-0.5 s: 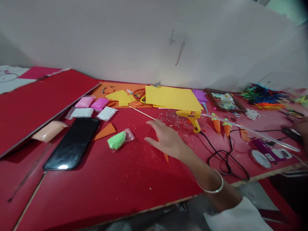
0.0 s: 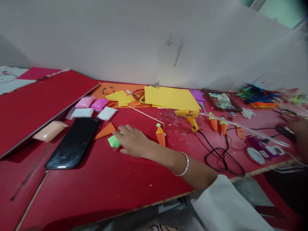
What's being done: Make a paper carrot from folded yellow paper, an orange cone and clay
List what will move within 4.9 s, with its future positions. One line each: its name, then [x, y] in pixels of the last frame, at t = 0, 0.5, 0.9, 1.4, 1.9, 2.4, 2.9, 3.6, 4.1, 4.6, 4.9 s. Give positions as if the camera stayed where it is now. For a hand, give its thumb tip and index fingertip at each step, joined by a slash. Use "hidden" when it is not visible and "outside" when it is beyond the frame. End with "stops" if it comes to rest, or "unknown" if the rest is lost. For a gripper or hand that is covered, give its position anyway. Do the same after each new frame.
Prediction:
orange cone with yellow top and green dots: [161, 137] [161, 137] [161, 137] [161, 137] [161, 137] [161, 137] [161, 137] [161, 137] [157, 144] [139, 137] [140, 140]
plastic bag of green clay: [115, 141] [134, 143] [135, 139] [134, 141] [138, 146] [137, 149] [132, 138] [126, 131] stops
small piece of green clay: hidden hidden hidden hidden hidden hidden [157, 123] [170, 125] hidden hidden hidden
right hand: [120, 150]/[115, 136] [140, 144]/[131, 136] [144, 140]/[141, 128] [146, 140]/[141, 139] [140, 146]/[138, 141] [139, 148]/[141, 150] [160, 125]/[158, 125] [166, 126]/[168, 125] [169, 127]/[166, 131] [169, 126]/[168, 129] [165, 128]/[165, 130]

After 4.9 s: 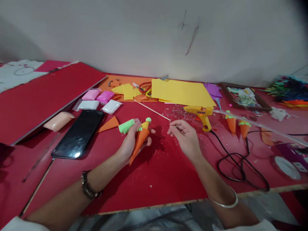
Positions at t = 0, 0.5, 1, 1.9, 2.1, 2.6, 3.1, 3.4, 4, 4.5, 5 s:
orange cone with yellow top and green dots: [141, 137] [142, 140] [142, 140] [143, 141] [143, 140] [143, 141] [143, 141] [144, 141] [150, 144] stops
left hand: [142, 123]/[152, 128] [143, 124]/[153, 135] [143, 125]/[152, 136] [144, 125]/[152, 135] [144, 126]/[152, 135] [145, 126]/[153, 134] [145, 125]/[153, 134] [146, 126]/[153, 130] [147, 128]/[154, 133] [147, 130]/[151, 128] [146, 130]/[150, 128]
right hand: [171, 126]/[171, 127] [168, 130]/[165, 128] [169, 129]/[164, 125] [168, 130]/[165, 128] [167, 131]/[166, 130] [168, 130]/[165, 127] [168, 130]/[165, 129] [168, 129]/[165, 128] [159, 138]/[156, 135] [156, 140]/[153, 137] [155, 140]/[154, 136]

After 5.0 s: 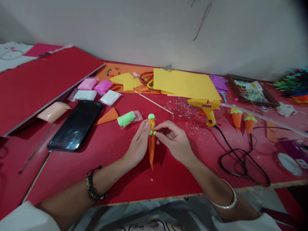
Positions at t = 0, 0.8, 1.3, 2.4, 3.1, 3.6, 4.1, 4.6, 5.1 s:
orange cone with yellow top and green dots: [152, 139] [152, 141] [153, 135] [161, 130] [155, 128] stops
plastic bag of green clay: [128, 119] [128, 119] [128, 119] [128, 119] [144, 129] [155, 137] [155, 139] [154, 144] [140, 134]
left hand: [148, 123]/[151, 121] [151, 125]/[156, 123] [147, 121]/[156, 119] [147, 127]/[151, 116] [151, 133]/[150, 114] [157, 141]/[162, 118] [153, 133]/[159, 119] [153, 133]/[159, 124] [137, 120]/[144, 116]
right hand: [157, 134]/[156, 130] [157, 136]/[157, 132] [153, 142]/[157, 121] [163, 130]/[166, 119] [157, 140]/[149, 131] [158, 137]/[152, 137] [154, 142]/[152, 135] [152, 147]/[152, 148] [163, 136]/[159, 137]

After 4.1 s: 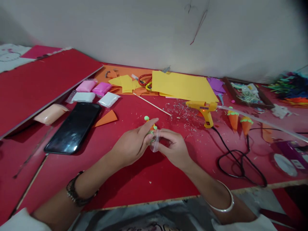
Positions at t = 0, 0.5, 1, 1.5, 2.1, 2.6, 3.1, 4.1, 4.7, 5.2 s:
orange cone with yellow top and green dots: [154, 129] [154, 129] [154, 129] [154, 129] [154, 129] [154, 129] [154, 129] [159, 134] [160, 134] [148, 133]
plastic bag of green clay: [153, 141] [152, 146] [139, 136] [146, 141] [148, 143] [143, 137] [128, 127] [121, 125] stops
small piece of green clay: hidden hidden [160, 138] hidden hidden [161, 133] [163, 128] [168, 124] hidden hidden
left hand: [152, 135]/[157, 121] [151, 135]/[157, 126] [136, 122]/[142, 118] [141, 129]/[146, 121] [145, 130]/[151, 124] [139, 125]/[144, 125] [127, 120]/[124, 122] [160, 134]/[156, 121] [157, 129]/[154, 116] [154, 124]/[153, 116]
right hand: [152, 144]/[150, 137] [150, 149]/[150, 151] [161, 138]/[157, 139] [151, 147]/[146, 140] [150, 149]/[148, 151] [164, 131]/[162, 134] [163, 131]/[163, 130] [169, 127]/[167, 118] [171, 125]/[168, 118] [171, 124]/[167, 118]

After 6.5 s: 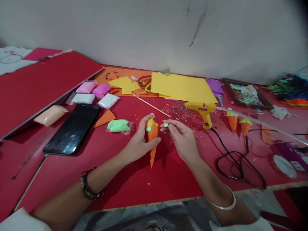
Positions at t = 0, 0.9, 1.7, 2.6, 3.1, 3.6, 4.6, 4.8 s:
small piece of green clay: [166, 125] [166, 128] [166, 126] [160, 132] [159, 133] [159, 134] [159, 135] [163, 131]
right hand: [169, 125]/[165, 122] [166, 129]/[168, 128] [167, 128]/[169, 123] [161, 133]/[158, 130] [162, 132]/[159, 128] [162, 132]/[160, 130] [165, 131]/[160, 131] [166, 129]/[161, 130]

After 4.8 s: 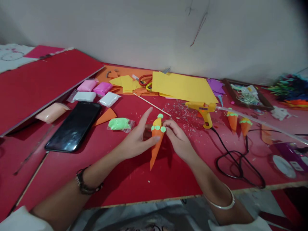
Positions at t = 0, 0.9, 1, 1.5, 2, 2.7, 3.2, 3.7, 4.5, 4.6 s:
plastic bag of green clay: [120, 124] [124, 127] [126, 126] [148, 133] [140, 128] [131, 122] [121, 121] stops
small piece of green clay: hidden hidden hidden hidden hidden [169, 118] [174, 124] hidden hidden hidden
left hand: [159, 136]/[153, 109] [129, 130]/[131, 126] [133, 131]/[134, 125] [153, 135]/[158, 112] [152, 137]/[167, 120] [134, 122]/[136, 105] [155, 134]/[157, 123] [162, 144]/[158, 122] [152, 142]/[156, 130] [151, 140]/[155, 131]
right hand: [166, 127]/[162, 129] [166, 130]/[160, 127] [167, 129]/[162, 127] [157, 139]/[151, 134] [155, 143]/[149, 139] [175, 122]/[169, 124] [170, 125]/[171, 129] [173, 122]/[168, 119] [173, 122]/[169, 116] [175, 121]/[171, 115]

